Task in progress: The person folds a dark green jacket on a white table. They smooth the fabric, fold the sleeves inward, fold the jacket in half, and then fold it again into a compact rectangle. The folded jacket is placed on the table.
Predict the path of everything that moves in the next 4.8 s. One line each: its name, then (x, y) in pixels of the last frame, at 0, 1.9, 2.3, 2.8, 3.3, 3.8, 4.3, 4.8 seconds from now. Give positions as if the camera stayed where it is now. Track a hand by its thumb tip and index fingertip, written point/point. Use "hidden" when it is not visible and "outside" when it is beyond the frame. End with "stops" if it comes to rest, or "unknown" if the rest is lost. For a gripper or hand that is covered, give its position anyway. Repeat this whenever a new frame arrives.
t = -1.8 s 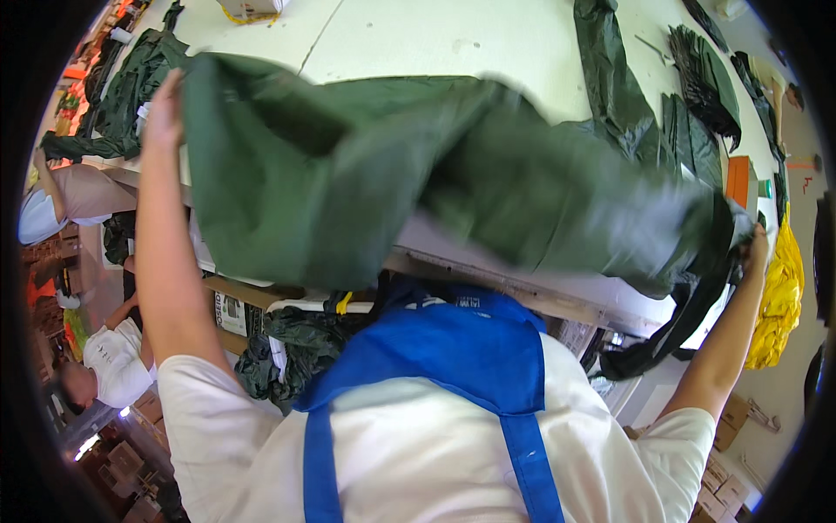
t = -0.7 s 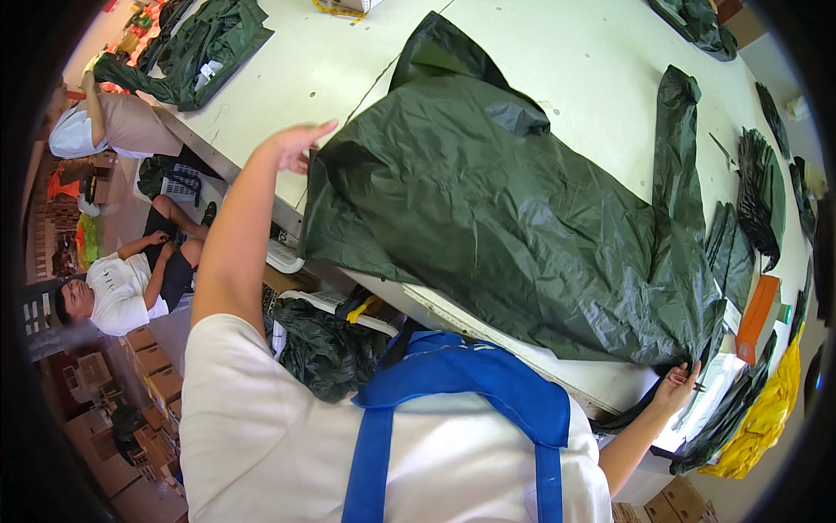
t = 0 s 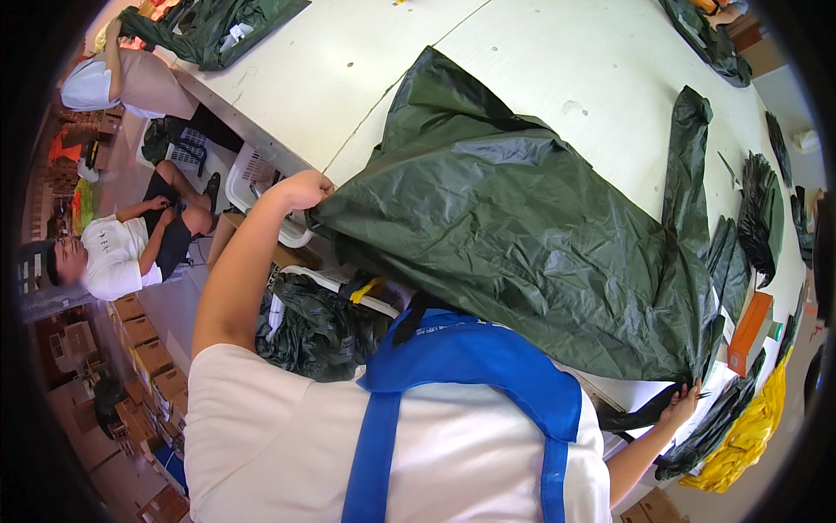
dark green jacket: (522, 235) (660, 146) (572, 142) (550, 155) (605, 170) (550, 202) (574, 205) (581, 209)

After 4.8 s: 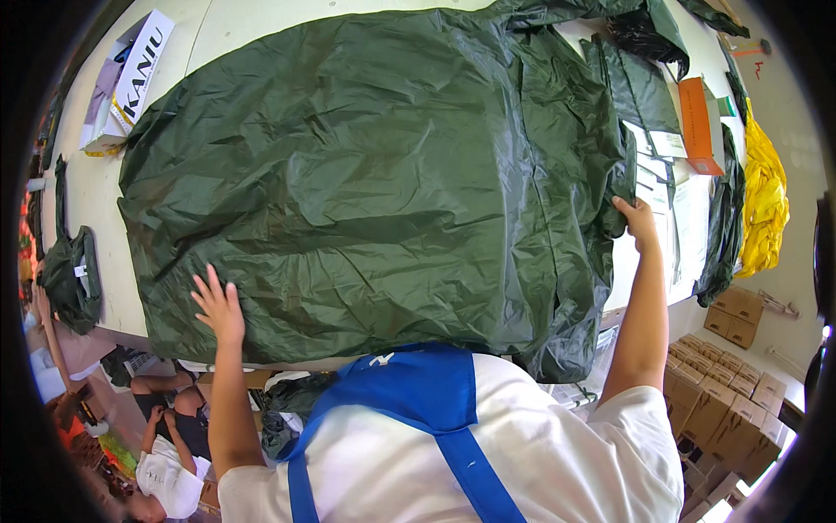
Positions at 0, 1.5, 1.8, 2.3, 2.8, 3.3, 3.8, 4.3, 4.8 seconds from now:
dark green jacket: (392, 183) (401, 170) (406, 194) (422, 216) (427, 210) (416, 213) (413, 190) (418, 205) (336, 243)
left hand: (227, 284)/(204, 268) (290, 187)/(280, 145) (440, 314)/(473, 291) (461, 329)/(498, 301) (510, 305)/(516, 295) (477, 349)/(509, 311) (421, 356)/(428, 324) (224, 265)/(221, 256) (227, 300)/(238, 287)
right hand: (619, 198)/(625, 200) (658, 213)/(657, 205) (578, 356)/(578, 352) (567, 380)/(568, 368) (537, 378)/(547, 361) (621, 394)/(615, 381) (610, 260)/(613, 226) (624, 220)/(628, 220) (445, 317)/(437, 302)

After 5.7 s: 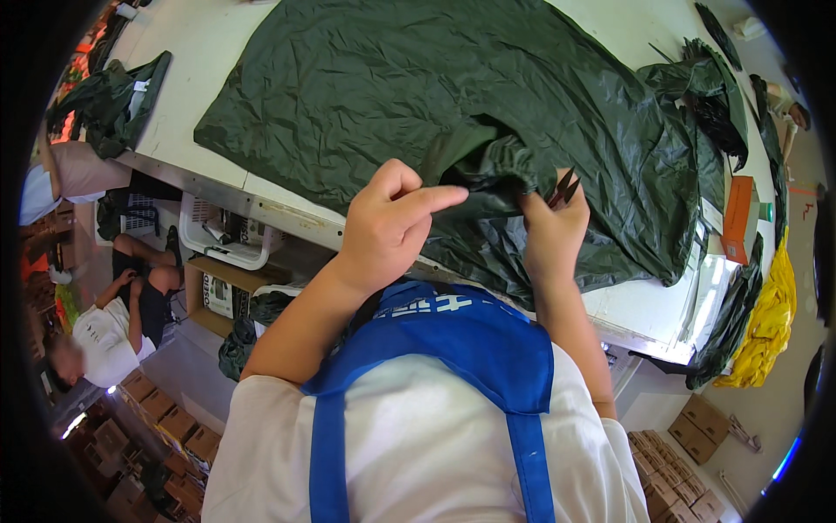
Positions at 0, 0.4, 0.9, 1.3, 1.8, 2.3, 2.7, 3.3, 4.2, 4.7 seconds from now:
dark green jacket: (464, 131) (460, 140) (452, 137) (449, 133) (451, 140) (430, 133) (438, 152) (430, 177) (495, 164) (508, 163)
metal thread snips: (564, 190) (517, 240) (511, 270) (516, 291) hidden hidden hidden hidden (647, 297) (637, 285)
left hand: (415, 205)/(439, 176) (354, 148)/(385, 124) (365, 134)/(346, 114) (301, 148)/(313, 148) (324, 130)/(320, 114) (286, 140)/(269, 120) (259, 179)/(228, 168) (198, 165)/(200, 161) (466, 196)/(487, 156) (503, 212)/(514, 214)
right hand: (512, 194)/(527, 183) (477, 242)/(486, 210) (517, 283)/(512, 252) (523, 301)/(510, 273) (518, 291)/(512, 264) (522, 261)/(538, 232) (536, 325)/(542, 294) (621, 331)/(628, 316) (639, 286)/(650, 284) (636, 282)/(640, 282)

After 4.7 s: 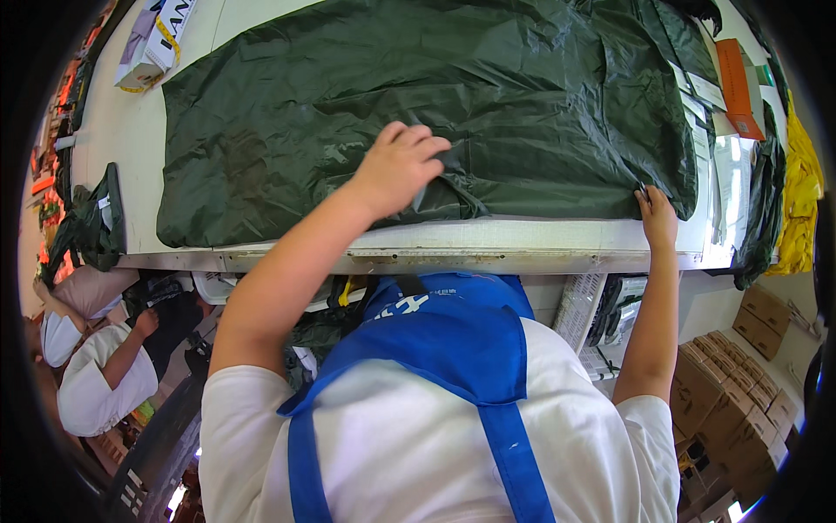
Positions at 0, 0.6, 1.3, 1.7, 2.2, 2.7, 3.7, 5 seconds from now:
dark green jacket: (431, 118) (439, 122) (427, 143) (432, 142) (381, 139) (376, 132) (442, 84) (462, 124)
metal thread snips: (644, 195) (646, 187) (497, 140) (493, 140) (545, 141) (535, 173) hidden (631, 161)
left hand: (432, 177)/(445, 174) (413, 226)/(416, 222) (453, 125)/(448, 122) (453, 132)/(450, 132) (339, 170)/(324, 137) (304, 170)/(280, 141) (532, 90)/(538, 49) (531, 12)/(517, 14)
right hand: (640, 192)/(647, 191) (641, 185)/(647, 184) (491, 149)/(501, 132) (489, 148)/(495, 130) (542, 144)/(546, 118) (538, 178)/(535, 145) unknown

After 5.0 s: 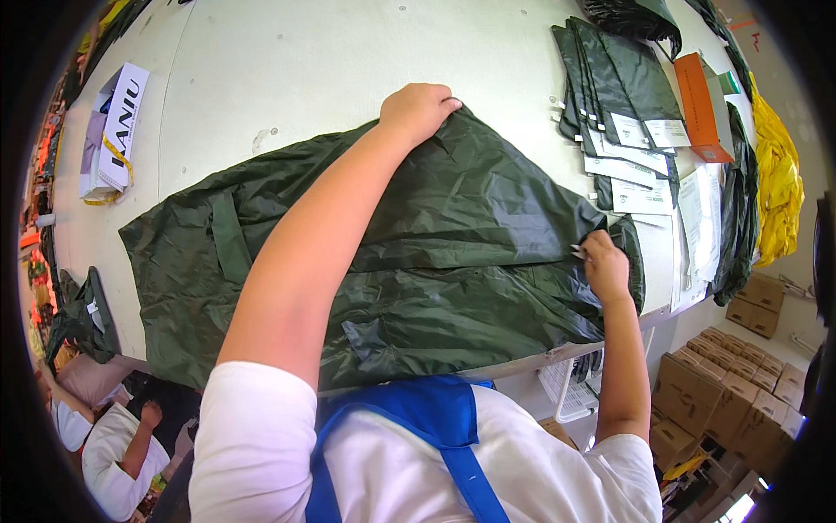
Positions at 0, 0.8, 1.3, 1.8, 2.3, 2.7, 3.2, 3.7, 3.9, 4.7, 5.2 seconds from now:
dark green jacket: (398, 255) (286, 288) (260, 327) (256, 341) (242, 366) (236, 371) (240, 373) (236, 384) (240, 382) (239, 378) (245, 372)
metal thread snips: (580, 251) (499, 275) (378, 306) (401, 289) (340, 375) (342, 346) (346, 358) (341, 409) (340, 407) (371, 404) (383, 415)
left hand: (458, 109)/(444, 110) (272, 299)/(242, 285) (293, 331)/(304, 298) (300, 368)/(288, 368) (283, 378)/(270, 380) (290, 393)/(280, 410) (284, 386)/(258, 371) (284, 388)/(271, 381) (284, 386)/(270, 377) (292, 385)/(275, 382) (296, 405)/(307, 411)
right hand: (590, 255)/(586, 250) (347, 285)/(340, 231) (346, 334)/(326, 282) (360, 317)/(351, 263) (333, 369)/(313, 360) (324, 360)/(328, 365) (323, 367)/(323, 355) (350, 416)/(341, 407) (351, 415)/(345, 405) (363, 418)/(370, 400) (389, 399)/(352, 400)

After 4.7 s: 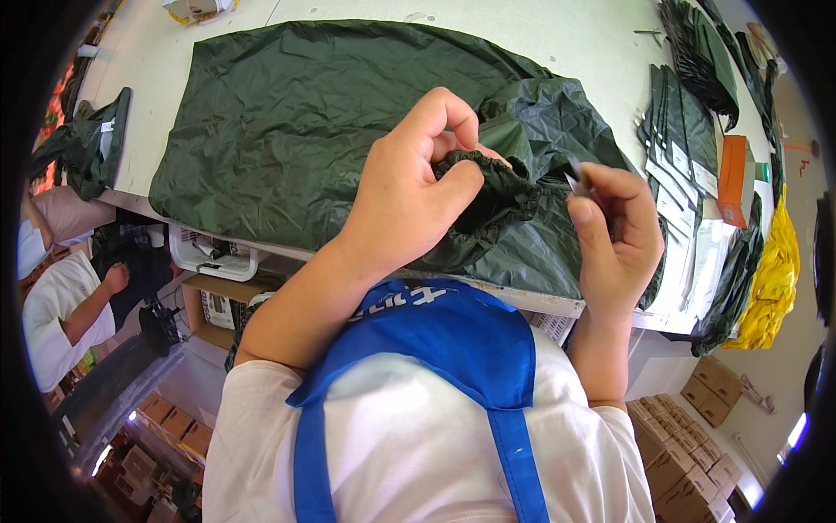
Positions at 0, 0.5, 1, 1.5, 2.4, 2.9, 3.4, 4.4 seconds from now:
dark green jacket: (398, 137) (399, 141) (385, 147) (388, 150) (393, 145) (397, 151) (419, 155) (403, 152)
metal thread snips: (579, 184) (532, 237) (555, 229) (563, 227) (549, 219) (523, 216) (559, 182) (508, 212)
left hand: (464, 167)/(464, 147) (462, 187)/(484, 189) (478, 189)/(467, 192) (468, 209)/(470, 205) (456, 225)/(453, 220) (451, 224)/(467, 238) (433, 259)/(427, 222) (479, 230)/(481, 185)
right hand: (554, 205)/(577, 181) (533, 228)/(524, 201) (528, 213)/(531, 194) (529, 210)/(536, 196) (527, 253)/(557, 203) (526, 239)/(546, 219) (512, 206)/(518, 179) (511, 236)/(528, 198)

